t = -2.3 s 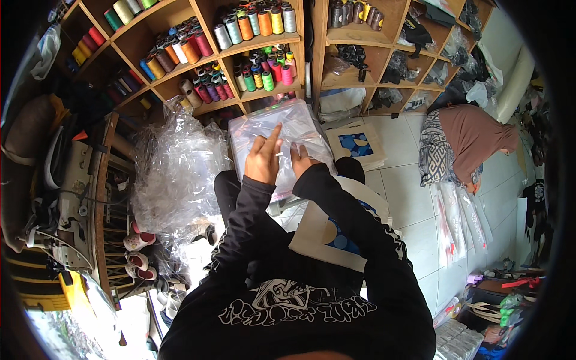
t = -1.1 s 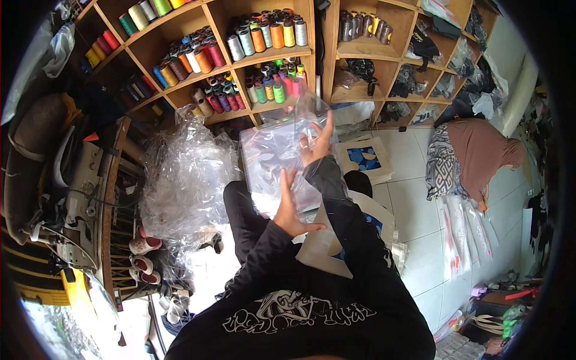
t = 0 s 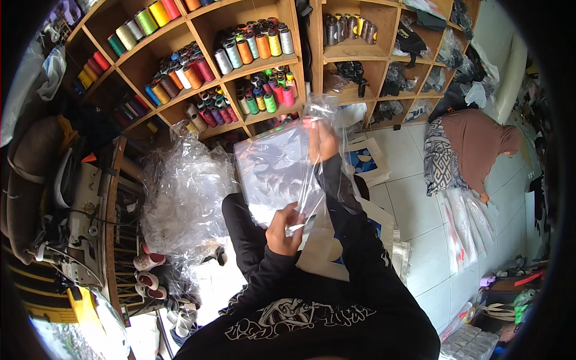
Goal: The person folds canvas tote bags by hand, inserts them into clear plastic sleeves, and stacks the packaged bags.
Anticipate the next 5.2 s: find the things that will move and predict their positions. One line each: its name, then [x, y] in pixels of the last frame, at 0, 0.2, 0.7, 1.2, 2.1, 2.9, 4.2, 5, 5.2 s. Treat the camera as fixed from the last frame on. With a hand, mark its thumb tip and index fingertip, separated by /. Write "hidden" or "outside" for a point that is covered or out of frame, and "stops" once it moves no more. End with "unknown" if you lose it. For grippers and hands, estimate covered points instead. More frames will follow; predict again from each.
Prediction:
clear plastic sleeve: [320, 166] [320, 153] [323, 173] [297, 170] [287, 176] [305, 193] [290, 173] [294, 175] [295, 174]
cream canvas tote bag with blue print: [344, 241] [344, 241] [344, 241] [344, 241] [344, 241] [344, 241] [344, 241] [352, 244] [360, 248]
left hand: [300, 222]/[296, 204] [297, 219]/[293, 200] [302, 253]/[294, 199] [233, 155]/[227, 146] [177, 185]/[216, 148] [251, 209]/[250, 183] [306, 204]/[298, 178] [267, 191]/[273, 179] [272, 187]/[274, 179]
right hand: [307, 129]/[310, 112] [306, 135]/[317, 107] [283, 138]/[318, 93] [289, 189]/[266, 143] [258, 229]/[248, 160] [292, 183]/[292, 162] [292, 196]/[296, 168] [364, 225]/[370, 204] [377, 237]/[382, 225]

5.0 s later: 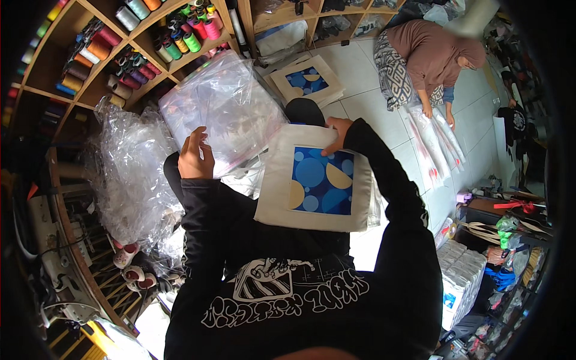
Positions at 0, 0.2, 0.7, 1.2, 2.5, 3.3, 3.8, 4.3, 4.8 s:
clear plastic sleeve: [227, 115] [227, 114] [227, 116] [229, 118] [220, 117] [217, 116] [214, 116] [233, 105] [205, 95]
cream canvas tote bag with blue print: [315, 178] [326, 182] [315, 215] [306, 207] [312, 196] [302, 156] [279, 155] [281, 135] [267, 121]
left hand: [201, 143]/[203, 128] [204, 137]/[204, 127] [198, 136]/[196, 131] [200, 142]/[198, 137] [219, 141]/[216, 139] unknown
right hand: [324, 155]/[328, 129] [343, 167]/[346, 151] [362, 232]/[359, 224] [331, 243]/[324, 229] [340, 211]/[329, 194] [329, 169]/[325, 153] [310, 177]/[310, 159] [308, 156]/[312, 142] [301, 151]/[301, 134]

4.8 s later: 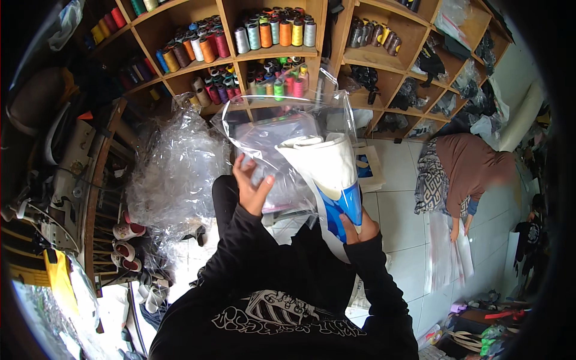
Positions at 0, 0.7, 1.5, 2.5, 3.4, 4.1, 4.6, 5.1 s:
clear plastic sleeve: [292, 144] [313, 170] [350, 172] [374, 192] [293, 141] [293, 160] [308, 161] [295, 156]
cream canvas tote bag with blue print: [331, 184] [340, 210] [356, 223] [371, 199] [294, 136] [293, 160] [308, 161] [295, 156]
left hand: [275, 182]/[252, 156] [309, 210]/[316, 201] [326, 225]/[331, 191] [327, 225]/[332, 212] [224, 138]/[233, 134] [221, 132]/[226, 130] [207, 148]/[209, 145] [205, 138]/[211, 135]
right hand: [345, 216]/[349, 204] [362, 260]/[369, 233] [393, 219]/[394, 195] [379, 242]/[379, 228] [338, 144]/[335, 143] [363, 152]/[363, 155] [387, 170]/[390, 172] [391, 156]/[391, 158]

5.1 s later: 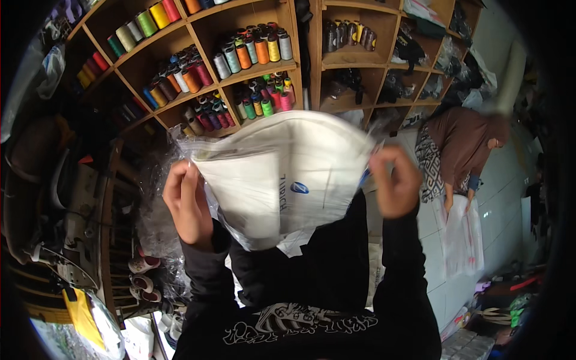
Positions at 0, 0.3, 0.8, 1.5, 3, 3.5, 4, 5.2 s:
clear plastic sleeve: [279, 175] [282, 143] [282, 158] [284, 163] [286, 168] stops
cream canvas tote bag with blue print: [279, 175] [282, 143] [281, 147] [284, 159] [284, 162] [285, 163] stops
left hand: [196, 172]/[201, 168] [208, 101]/[210, 101] [233, 186]/[237, 183] [281, 179]/[275, 163] [323, 205]/[322, 200] stops
right hand: [374, 156]/[374, 158] [340, 84]/[340, 87] [333, 171]/[331, 168] [297, 177]/[299, 159] [324, 207]/[325, 204] [323, 206]/[322, 203] [322, 207]/[321, 202] [320, 204]/[317, 201]

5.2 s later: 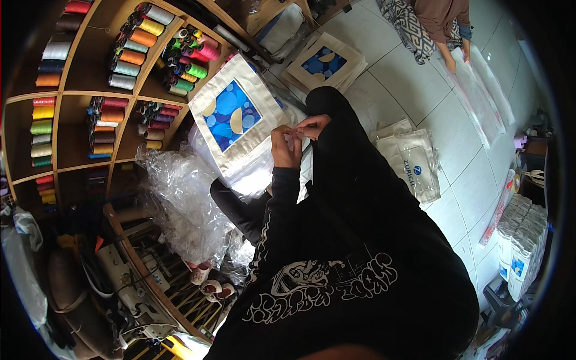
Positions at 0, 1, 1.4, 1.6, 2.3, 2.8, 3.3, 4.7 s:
left hand: [295, 134]/[290, 130] [292, 132]/[290, 129] [291, 132]/[289, 130] [281, 135]/[280, 133] [239, 297]/[231, 296] [227, 224]/[216, 223] [228, 175]/[223, 169] [226, 174]/[226, 172]
right hand: [298, 132]/[294, 130] [291, 128]/[293, 131] [293, 130]/[293, 130] [294, 127]/[295, 129] [301, 127]/[302, 130] [307, 126]/[311, 124] [312, 115]/[307, 108] [301, 120]/[304, 117]

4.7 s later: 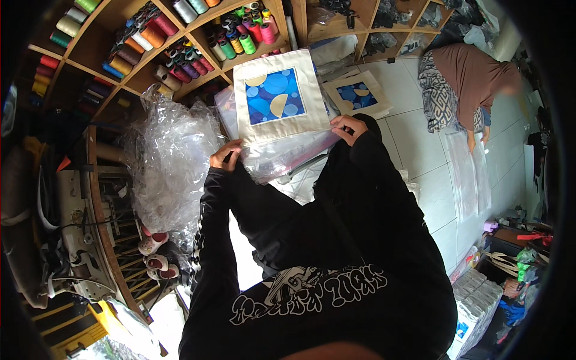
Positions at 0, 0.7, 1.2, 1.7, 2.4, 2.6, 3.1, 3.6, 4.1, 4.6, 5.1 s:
clear plastic sleeve: [280, 99] [279, 100] [280, 98] [279, 97] [268, 97] [278, 96] [309, 45] [364, 130] [415, 158] [429, 200] [393, 210]
cream canvas tote bag with blue print: [278, 96] [277, 98] [280, 96] [279, 95] [268, 95] [278, 94] [309, 45] [364, 130] [415, 158] [429, 200] [393, 210]
left hand: [239, 150]/[239, 148] [238, 143]/[237, 146] [240, 142]/[241, 152] [252, 138]/[237, 124] [263, 132]/[249, 118] [255, 122]/[235, 118] [293, 120]/[299, 99] [316, 142]/[282, 108] [358, 150]/[353, 128] [398, 164]/[392, 139] [396, 174]/[392, 151]
right hand: [334, 131]/[338, 130] [332, 122]/[331, 124] [330, 123]/[338, 124] [317, 132]/[323, 113] [300, 145]/[303, 119] [302, 144]/[305, 118] [348, 111]/[333, 91] [393, 129]/[365, 104] [464, 201]/[454, 175] [421, 224]/[424, 220] [389, 234]/[392, 238]

